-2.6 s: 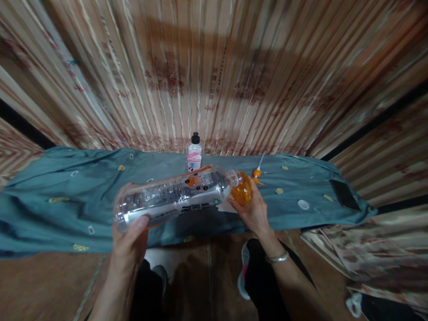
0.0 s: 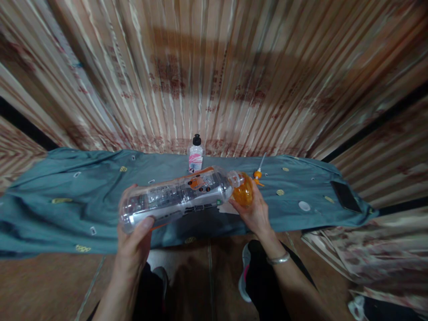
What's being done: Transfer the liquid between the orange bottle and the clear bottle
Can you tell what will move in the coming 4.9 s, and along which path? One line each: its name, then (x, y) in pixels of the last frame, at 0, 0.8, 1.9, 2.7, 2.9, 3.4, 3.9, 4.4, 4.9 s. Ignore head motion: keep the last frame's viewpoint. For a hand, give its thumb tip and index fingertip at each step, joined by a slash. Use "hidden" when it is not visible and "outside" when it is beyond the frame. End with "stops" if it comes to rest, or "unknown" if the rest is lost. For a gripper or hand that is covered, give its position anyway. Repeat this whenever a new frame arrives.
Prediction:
left hand: (154, 215)/(136, 188) (153, 214)/(136, 187) (155, 213)/(144, 192) (154, 217)/(144, 189) (157, 217)/(141, 191) (161, 224)/(149, 195) (168, 229)/(144, 194) (160, 223)/(143, 196) (157, 219)/(150, 197)

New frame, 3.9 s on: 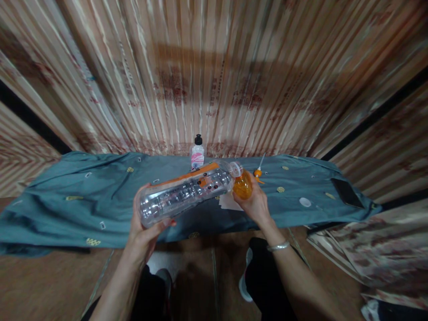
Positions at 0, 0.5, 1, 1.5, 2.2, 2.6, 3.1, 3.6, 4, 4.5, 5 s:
large clear plastic bottle: (188, 193) (184, 192) (184, 192) (184, 191) (179, 191) (177, 192) (177, 192) (175, 193) stops
left hand: (173, 216)/(151, 186) (166, 211)/(150, 189) (163, 206)/(156, 190) (164, 206)/(160, 195) (161, 203)/(153, 182) (160, 202)/(150, 182) (158, 201)/(143, 179) (152, 201)/(147, 186) (150, 203)/(143, 185) (149, 202)/(139, 183) (148, 202)/(132, 180)

